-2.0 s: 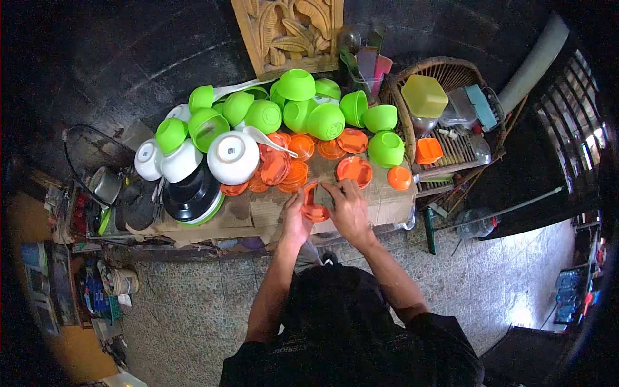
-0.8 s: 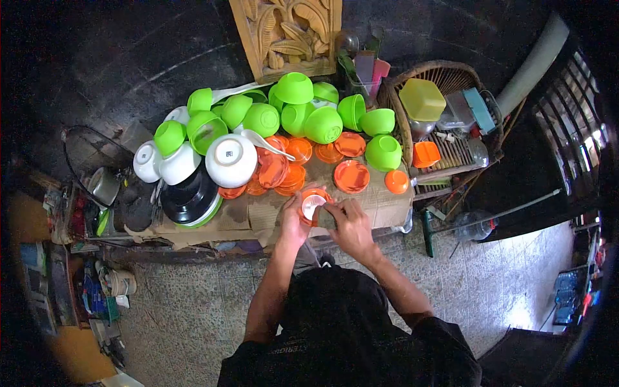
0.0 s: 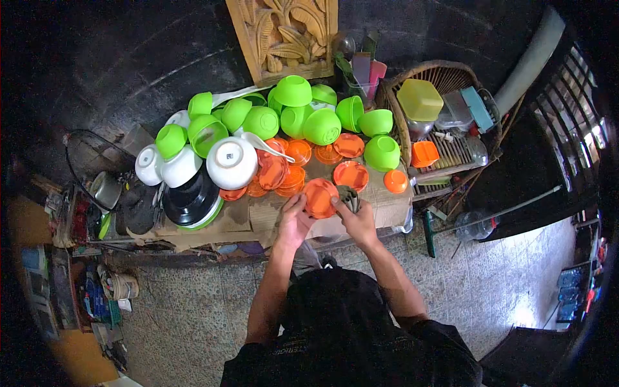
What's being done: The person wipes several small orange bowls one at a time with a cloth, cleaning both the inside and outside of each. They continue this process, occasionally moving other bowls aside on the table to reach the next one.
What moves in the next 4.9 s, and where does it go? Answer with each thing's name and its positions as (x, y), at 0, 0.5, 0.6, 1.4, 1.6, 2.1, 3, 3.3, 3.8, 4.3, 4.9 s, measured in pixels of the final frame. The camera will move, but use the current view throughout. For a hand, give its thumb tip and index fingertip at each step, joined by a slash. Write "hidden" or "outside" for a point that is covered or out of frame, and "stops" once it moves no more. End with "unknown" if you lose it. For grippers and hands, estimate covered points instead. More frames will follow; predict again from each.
orange plastic lid-like dish: (320, 197) (320, 203) (319, 198) (320, 202) (323, 198) (319, 199) (314, 210) (321, 195) (320, 196) (322, 192) (317, 198)
grey-green cloth: (348, 198) (334, 200) (319, 206) (320, 203) (320, 221) (322, 205) (311, 201) (302, 219) (336, 215) (312, 209) (325, 198)
right hand: (331, 202)/(334, 200) (337, 204)/(338, 187) (326, 216)/(322, 194) (331, 211)/(321, 191) (328, 228)/(318, 209) (332, 213)/(323, 192) (318, 210)/(315, 189) (312, 225)/(304, 208) (342, 224)/(334, 199) (322, 218)/(311, 195) (334, 208)/(326, 184)

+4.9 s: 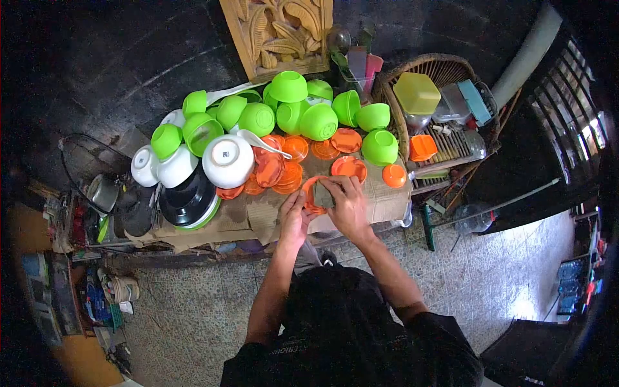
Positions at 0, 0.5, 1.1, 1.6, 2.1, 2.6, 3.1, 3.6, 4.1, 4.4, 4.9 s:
orange plastic lid-like dish: (315, 194) (318, 192) (309, 205) (312, 205) (338, 183) (351, 172) stops
orange plastic lid-like dish: (345, 140) (345, 140) (345, 140) (345, 140) (345, 140) (345, 140) (345, 140) (349, 135) (348, 142) (350, 165) (316, 193)
grey-green cloth: (323, 194) (330, 218) (334, 214) (332, 223) (349, 222) (353, 238) (354, 228) (364, 213) (369, 207) (393, 186) (345, 203)
left hand: (302, 192)/(309, 186) (298, 192)/(305, 187) (294, 195)/(304, 197) (300, 191)/(313, 183) (328, 174)/(325, 168) (340, 162)/(333, 158) (348, 148)/(342, 147) (349, 143)/(343, 142) (342, 147)/(340, 145) (333, 172)/(333, 169) (297, 187)/(304, 175)
right hand: (333, 204)/(324, 180) (336, 226)/(326, 203) (319, 218)/(327, 206) (330, 230)/(325, 210) (355, 230)/(343, 208) (352, 246)/(348, 223) (352, 236)/(349, 213) (362, 222)/(360, 200) (361, 209)/(365, 196) (387, 183)/(389, 179) (327, 195)/(329, 202)

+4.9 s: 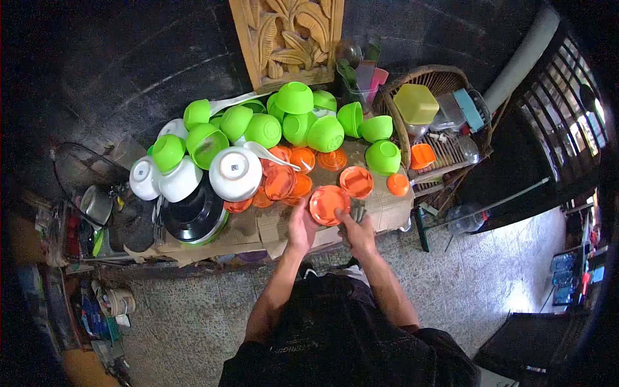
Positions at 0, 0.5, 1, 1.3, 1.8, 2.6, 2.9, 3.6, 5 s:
grey-green cloth: (357, 214) (360, 211) (318, 228) (338, 230) (318, 218) (335, 209) (319, 222) (343, 209) (311, 224)
left hand: (312, 200)/(317, 188) (315, 202)/(328, 200) (309, 199)/(327, 194) (310, 199)/(326, 193) (306, 200)/(326, 197) (312, 201)/(327, 198) (308, 199)/(326, 193) (314, 202)/(328, 195) (300, 199)/(322, 192)
right hand: (339, 207)/(340, 213) (354, 214)/(357, 202) (324, 238)/(317, 217) (344, 237)/(336, 216) (324, 226)/(320, 205) (340, 216)/(337, 197) (324, 230)/(320, 210) (347, 218)/(345, 197) (317, 235)/(312, 213)

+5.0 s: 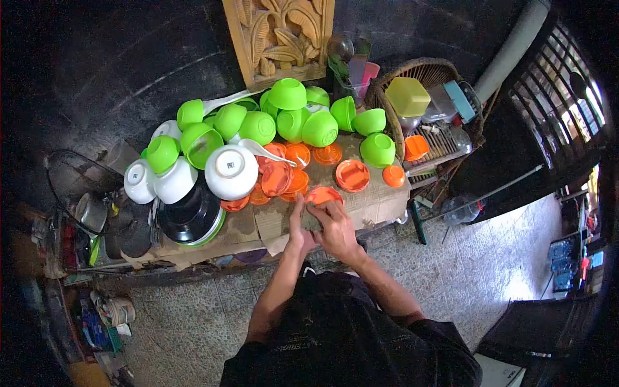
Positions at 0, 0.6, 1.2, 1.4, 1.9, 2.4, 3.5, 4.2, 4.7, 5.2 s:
orange plastic lid-like dish: (324, 200) (325, 204) (325, 201) (325, 199) (324, 207) (325, 203) (321, 202) (322, 203) (316, 215) (322, 201)
grey-green cloth: (310, 219) (341, 202) (319, 224) (333, 221) (350, 207) (328, 234) (335, 211) (339, 219) (317, 205) (323, 234)
right hand: (316, 229)/(311, 207) (345, 210)/(341, 190) (324, 234)/(317, 214) (337, 230)/(331, 208) (340, 208)/(346, 193) (334, 231)/(319, 219) (341, 216)/(332, 197) (341, 227)/(334, 204) (322, 213)/(319, 192) (327, 242)/(319, 219)

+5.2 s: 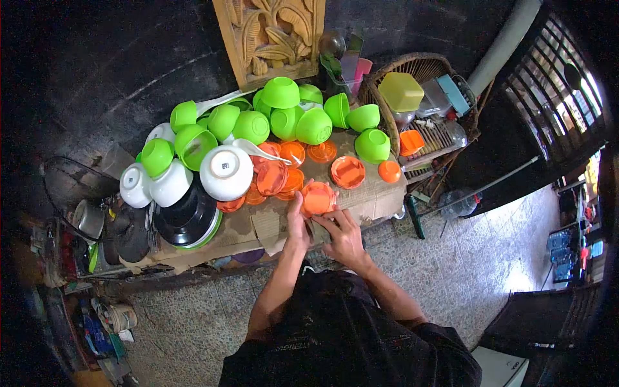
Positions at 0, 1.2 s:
grey-green cloth: (320, 232) (310, 221)

